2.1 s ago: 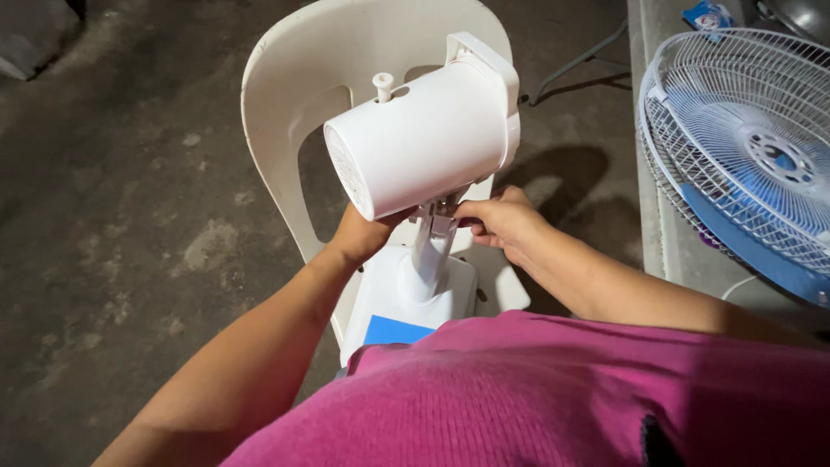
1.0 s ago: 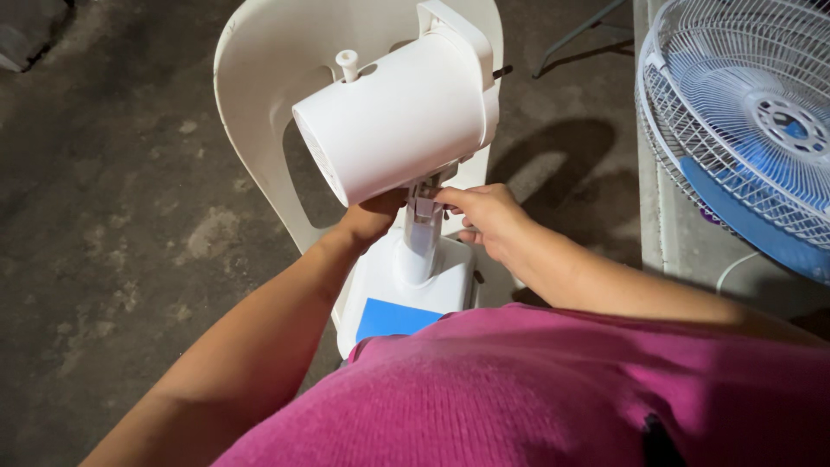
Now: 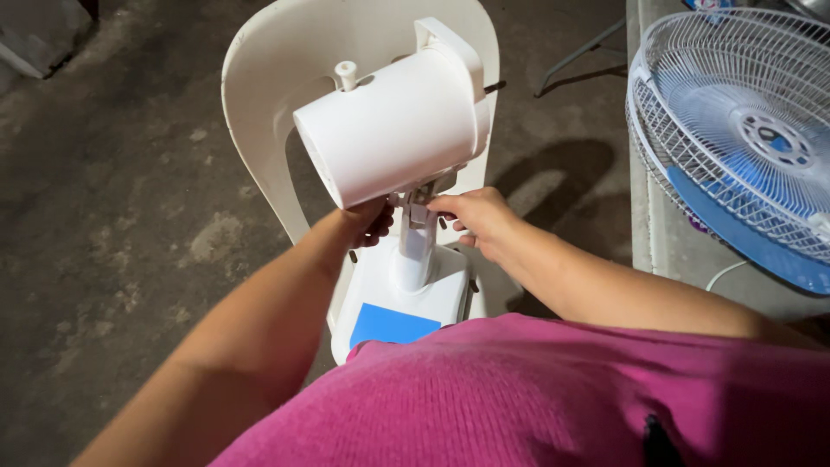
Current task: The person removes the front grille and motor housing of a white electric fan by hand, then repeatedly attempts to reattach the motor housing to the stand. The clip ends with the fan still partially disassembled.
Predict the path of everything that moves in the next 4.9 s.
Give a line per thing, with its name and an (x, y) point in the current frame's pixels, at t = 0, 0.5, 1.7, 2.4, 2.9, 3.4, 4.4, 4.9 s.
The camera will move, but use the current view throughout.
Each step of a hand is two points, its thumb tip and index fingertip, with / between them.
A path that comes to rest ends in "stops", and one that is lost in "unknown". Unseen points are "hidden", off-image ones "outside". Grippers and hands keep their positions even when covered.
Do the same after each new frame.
left hand: (394, 197)/(388, 211) (401, 195)/(403, 189) (388, 198)/(388, 199) (386, 193)/(385, 209) (378, 185)/(380, 203) (381, 189)/(384, 198) (398, 201)/(398, 184) (397, 191)/(398, 197)
right hand: (432, 205)/(437, 212) (433, 207)/(439, 214) (429, 208)/(437, 216) (424, 206)/(432, 216) (439, 203)/(440, 202) (575, 231)/(572, 213) (421, 222)/(438, 189) (428, 199)/(435, 193)

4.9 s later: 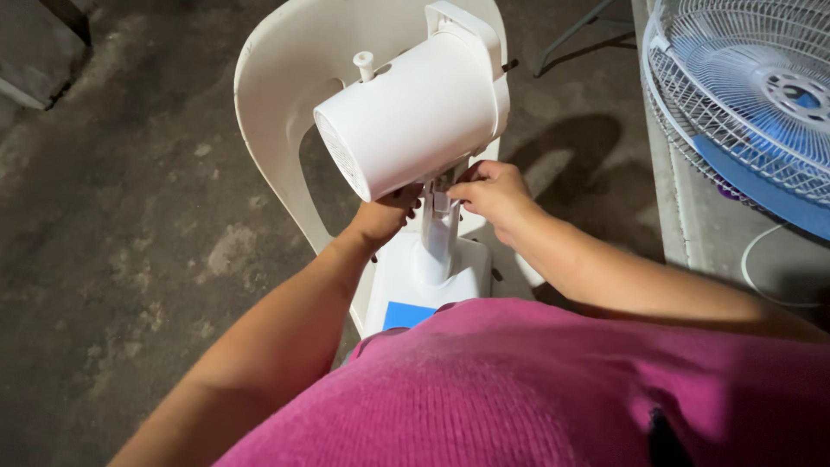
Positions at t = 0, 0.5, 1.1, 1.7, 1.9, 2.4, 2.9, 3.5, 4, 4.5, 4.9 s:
white fan motor housing: (412, 114) (412, 114) (412, 114) (412, 114) (412, 114) (412, 114) (412, 114) (412, 114) (412, 114) (435, 132) (441, 133)
white fan stand with blue panel: (431, 278) (431, 278) (431, 278) (431, 278) (431, 278) (431, 278) (431, 278) (431, 278) (431, 278) (441, 289) (445, 294)
metal bolt with white knob: hidden (367, 208) (422, 217) (498, 208) (566, 202) (694, 260) (768, 302) (754, 262) hidden hidden hidden
left hand: (419, 187)/(420, 193) (356, 205)/(355, 201) (406, 216)/(408, 213) (491, 200)/(487, 192) (504, 197)/(497, 204) (637, 245)/(632, 240) (744, 276)/(741, 257) (688, 244)/(681, 235) (490, 256)/(464, 272) (467, 236)/(453, 190) (483, 229)/(465, 193)
right hand: (452, 193)/(458, 186) (457, 191)/(463, 187) (466, 192)/(475, 187) (504, 218)/(505, 201) (568, 219)/(570, 213) (694, 279)/(705, 272) (772, 316)/(776, 310) (740, 259)/(758, 250) (534, 177)/(530, 162) (473, 196)/(465, 182) (480, 191)/(472, 183)

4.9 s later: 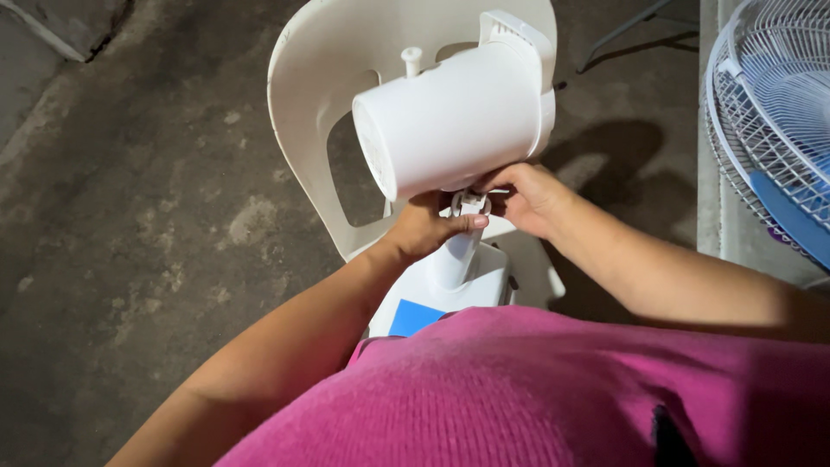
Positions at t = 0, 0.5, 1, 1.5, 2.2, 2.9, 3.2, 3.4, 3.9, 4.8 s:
white fan motor housing: (454, 117) (464, 106) (449, 109) (442, 118) (439, 141) (432, 111) (488, 59) (477, 68) (472, 75) (507, 77)
white fan stand with blue panel: (444, 283) (446, 282) (442, 280) (441, 279) (444, 281) (446, 277) (445, 277) (445, 277) (443, 275) (456, 271)
left hand: (485, 222)/(472, 183) (487, 228)/(470, 192) (494, 214)/(481, 183) (494, 217)/(486, 198) (492, 223)/(476, 207) (489, 221)/(479, 178) (487, 218)/(474, 190) (486, 218)/(474, 189) (487, 210)/(471, 180) (494, 214)/(477, 152)
right hand: (488, 182)/(481, 173) (490, 175)/(484, 162) (551, 77)/(490, 94) (527, 95)/(509, 71) (513, 115)/(483, 76) (503, 82)/(485, 72) (563, 18)/(525, 32) (557, 34)/(520, 34) (570, 30)/(526, 31) (603, 28)/(561, 27)

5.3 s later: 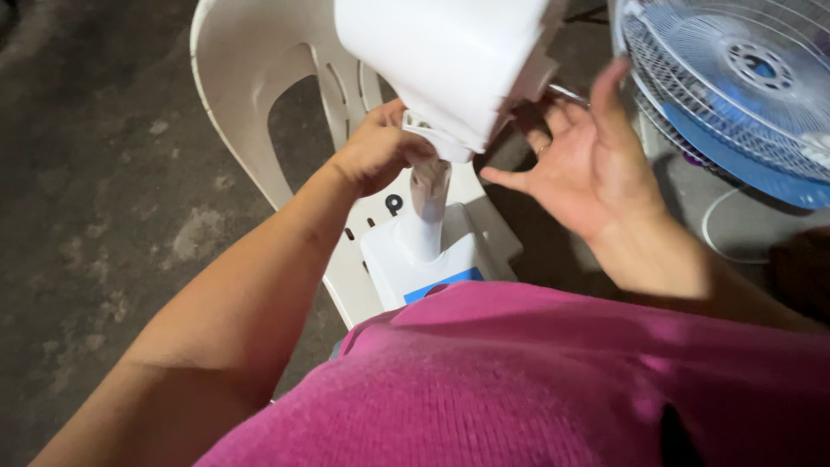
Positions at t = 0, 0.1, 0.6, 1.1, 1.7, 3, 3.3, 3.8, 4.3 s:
white fan motor housing: (447, 54) (441, 58) (499, 73) (516, 87) (520, 102) (545, 161) (543, 166) (536, 153) (505, 134)
black round washer: (394, 204) (394, 204) (394, 204) (394, 204) (394, 204) (380, 203) (378, 197) (376, 183) (372, 164)
left hand: (427, 149)/(442, 111) (422, 142)/(437, 107) (416, 143)/(457, 114) (434, 88)/(467, 108) (450, 92)/(468, 99) (369, 212)/(387, 192) (367, 221)/(374, 216) (334, 241)/(331, 225) (375, 179)/(372, 158)
right hand: (625, 76)/(541, 80) (642, 95)/(548, 93) (560, 87)/(536, 73) outside/(522, 48) (576, 79)/(532, 95) (593, 132)/(542, 131) (594, 131)/(546, 130) (596, 120)/(545, 122) (560, 105)/(511, 103)

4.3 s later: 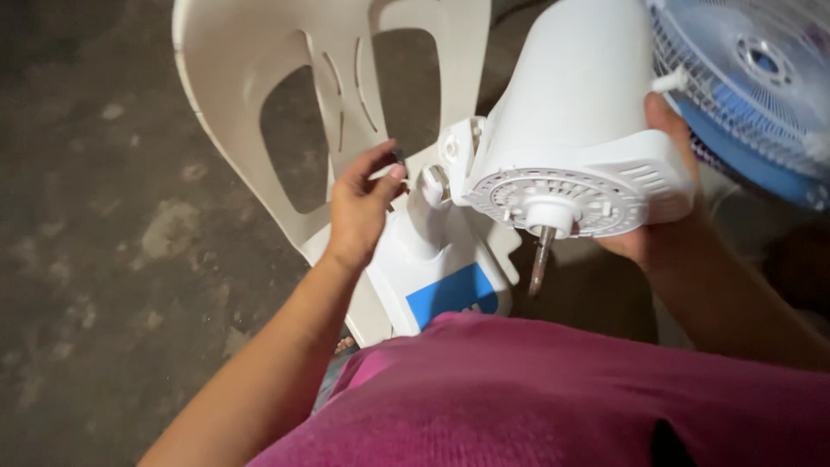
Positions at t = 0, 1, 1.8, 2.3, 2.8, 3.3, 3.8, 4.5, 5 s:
white fan motor housing: (577, 130) (565, 144) (562, 136) (566, 134) (555, 141) (550, 146) (552, 133) (558, 124) (524, 112)
black round washer: (397, 157) (442, 171) (446, 179) (445, 172) (446, 178) (446, 175) (447, 177) (454, 185) hidden
left hand: (399, 173)/(392, 148) (448, 189)/(429, 155) (453, 192)/(437, 175) (453, 184)/(432, 162) (452, 188)/(432, 169) (456, 186)/(434, 162) (461, 189)/(438, 165) (465, 201)/(449, 160) (455, 198)/(443, 176)
right hand: (660, 99)/(583, 92) (641, 104)/(553, 111) (632, 91)/(552, 107) (637, 98)/(547, 108) (633, 122)/(541, 125) (587, 125)/(543, 123) (582, 118)/(539, 121) (624, 66)/(541, 87) (598, 45)/(502, 88)

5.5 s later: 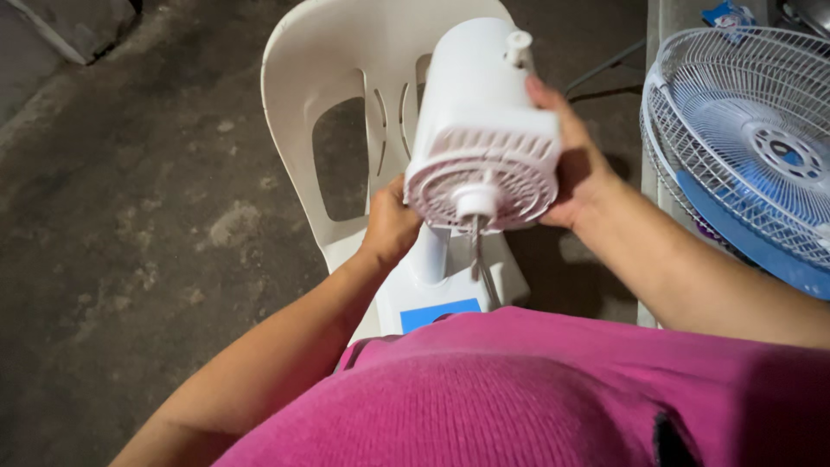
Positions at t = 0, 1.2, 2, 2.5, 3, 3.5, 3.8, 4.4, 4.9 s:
white fan motor housing: (482, 130) (534, 128) (518, 119) (518, 119) (504, 118) (494, 122) (505, 124) (529, 117) (531, 125)
black round washer: hidden (441, 184) (446, 191) (445, 194) (434, 200) (439, 193) (442, 189) (449, 181) (450, 187)
left hand: (433, 201)/(431, 181) (444, 208)/(438, 170) (453, 215)/(439, 182) (450, 220)/(442, 188) (454, 210)/(440, 172) (449, 206)/(432, 161) (449, 205)/(433, 175) (464, 204)/(441, 167) (463, 209)/(443, 172)
right hand: (535, 82)/(475, 114) (548, 90)/(512, 105) (534, 80)/(486, 103) (536, 82)/(484, 108) (527, 70)/(475, 102) (573, 29)/(543, 79) (498, 142)/(568, 82) (568, 144)/(588, 94) (556, 154)/(583, 109)

